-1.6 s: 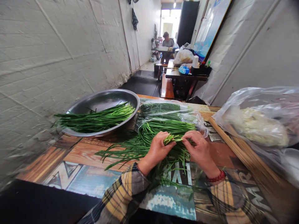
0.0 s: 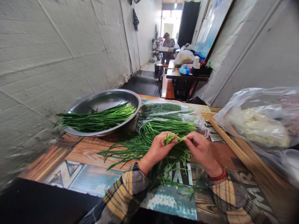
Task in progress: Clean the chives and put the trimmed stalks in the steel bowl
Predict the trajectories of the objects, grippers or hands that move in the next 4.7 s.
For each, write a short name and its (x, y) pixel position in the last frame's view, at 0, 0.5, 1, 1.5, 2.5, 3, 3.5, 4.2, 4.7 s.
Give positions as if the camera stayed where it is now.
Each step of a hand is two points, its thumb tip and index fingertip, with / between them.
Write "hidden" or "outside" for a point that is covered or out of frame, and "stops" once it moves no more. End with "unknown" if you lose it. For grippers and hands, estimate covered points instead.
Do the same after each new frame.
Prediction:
bunch of green chives: (144, 147) (143, 147) (143, 148) (144, 148) (145, 149) (145, 150) (146, 152) (158, 145) (200, 124)
left hand: (179, 141)/(179, 141) (175, 140)/(172, 148) (177, 139)/(175, 149) (179, 143)/(173, 150) (179, 147)/(179, 149) (178, 149)/(180, 149) (177, 147)/(179, 149) (172, 141)/(174, 142) (157, 133)/(159, 134)
right hand: (185, 139)/(185, 143) (195, 133)/(192, 138) (185, 137)/(183, 140) (185, 137)/(183, 143) (180, 162)/(177, 133) (180, 165)/(173, 137) (174, 156)/(178, 129) (201, 129)/(193, 135) outside

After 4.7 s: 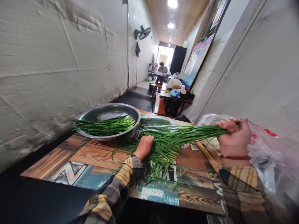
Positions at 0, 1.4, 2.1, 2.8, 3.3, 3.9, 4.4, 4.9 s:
bunch of green chives: (183, 134) (162, 143) (164, 145) (164, 145) (159, 145) (163, 145) (161, 144) (166, 145)
left hand: (152, 142)/(153, 143) (155, 154)/(150, 156) (137, 147)/(140, 144) (137, 148)/(136, 156) (141, 137)/(155, 142) (141, 163)/(141, 166) (136, 145)/(136, 152) (138, 151)/(140, 154)
right hand: (245, 115)/(237, 124) (203, 118)/(197, 126) (206, 120)/(201, 127) (202, 120)/(199, 128) (196, 117)/(191, 124) (203, 121)/(199, 127) (198, 126)/(194, 133) (209, 125)/(206, 132)

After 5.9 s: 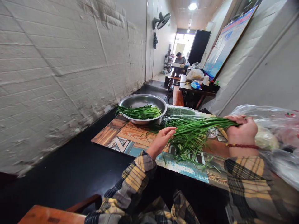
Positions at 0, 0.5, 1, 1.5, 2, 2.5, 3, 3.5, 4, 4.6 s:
bunch of green chives: (198, 126) (196, 126) (198, 127) (195, 129) (196, 128) (191, 128) (191, 127) (188, 127) (186, 128) (186, 127)
left hand: (176, 131)/(178, 131) (167, 131)/(167, 137) (176, 136)/(174, 139) (168, 135)/(168, 138) (170, 136)/(170, 143) (165, 134)/(164, 139) (174, 141)/(173, 142) (167, 139)/(165, 144) (175, 142)/(175, 146) (168, 139)/(168, 142)
right hand: (245, 115)/(247, 118) (243, 114)/(245, 118) (240, 113)/(240, 117) (238, 114)/(240, 119) (239, 114)/(241, 117) (228, 113)/(228, 115) (229, 113)/(226, 115) (227, 112)/(225, 114) (221, 112)/(219, 115) (222, 111)/(221, 114)

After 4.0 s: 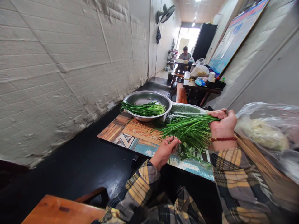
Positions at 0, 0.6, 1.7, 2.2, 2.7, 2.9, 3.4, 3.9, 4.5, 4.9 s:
bunch of green chives: (191, 126) (191, 125) (191, 126) (191, 125) (187, 127) (188, 126) (190, 129) (183, 129) stops
left hand: (180, 139)/(179, 143) (172, 136)/(172, 139) (167, 134)/(166, 135) (160, 137)/(163, 134) (170, 129)/(170, 122) (167, 126)/(170, 121) (157, 136)/(158, 139) (159, 139)/(158, 139) (158, 138)/(157, 139) (149, 137)/(149, 140)
right hand: (228, 109)/(227, 112) (229, 108)/(228, 111) (231, 109)/(228, 112) (236, 112)/(233, 114) (227, 106)/(220, 112) (228, 105)/(224, 110) (224, 113)/(227, 116) (214, 116)/(217, 116) (214, 116)/(215, 118) (216, 115)/(215, 118)

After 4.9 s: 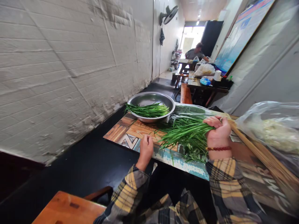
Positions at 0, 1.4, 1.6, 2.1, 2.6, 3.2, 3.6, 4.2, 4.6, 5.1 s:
bunch of green chives: (189, 132) (150, 137) (151, 139) (154, 140) (152, 141) (150, 145) (151, 146) (155, 144) (157, 145) (158, 144)
left hand: (154, 138)/(154, 141) (144, 123)/(144, 127) (141, 125)/(142, 128) (144, 126)/(145, 131) (145, 128)/(146, 134) (144, 128)/(144, 137) (146, 129)/(145, 137) (148, 130)/(148, 136) (148, 130)/(148, 135) (150, 130)/(150, 135)
right hand: (224, 116)/(223, 119) (168, 157)/(164, 153) (191, 135)/(187, 134) (184, 146)/(179, 146) (166, 153)/(165, 152) (170, 149)/(168, 152) (182, 141)/(181, 139) (174, 152)/(169, 149) (178, 149)/(175, 148) (174, 155)/(170, 153)

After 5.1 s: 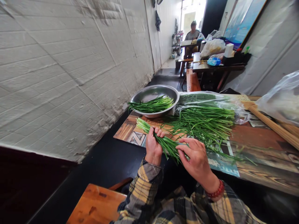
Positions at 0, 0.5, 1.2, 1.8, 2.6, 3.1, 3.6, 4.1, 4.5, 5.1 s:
bunch of green chives: (162, 140) (163, 141) (162, 141) (164, 141) (149, 101) (152, 102) stops
single chive stalk: hidden hidden hidden hidden hidden hidden hidden (196, 121) (197, 117) (194, 114)
left hand: (153, 126)/(154, 131) (154, 127)/(155, 131) (155, 128)/(155, 132) (165, 130)/(164, 137) (157, 99)/(158, 93) (182, 120)/(188, 114) (184, 144)/(190, 140) (192, 127)/(191, 125) (200, 119)/(201, 120) (199, 111)/(200, 111)
right hand: (181, 150)/(177, 148) (179, 148)/(176, 144) (178, 148)/(175, 146) (195, 136)/(192, 139) (191, 149)/(186, 147) (191, 149)/(187, 148) (201, 151)/(195, 147) (216, 121)/(210, 118) (220, 114)/(216, 109) (216, 115)/(213, 112)

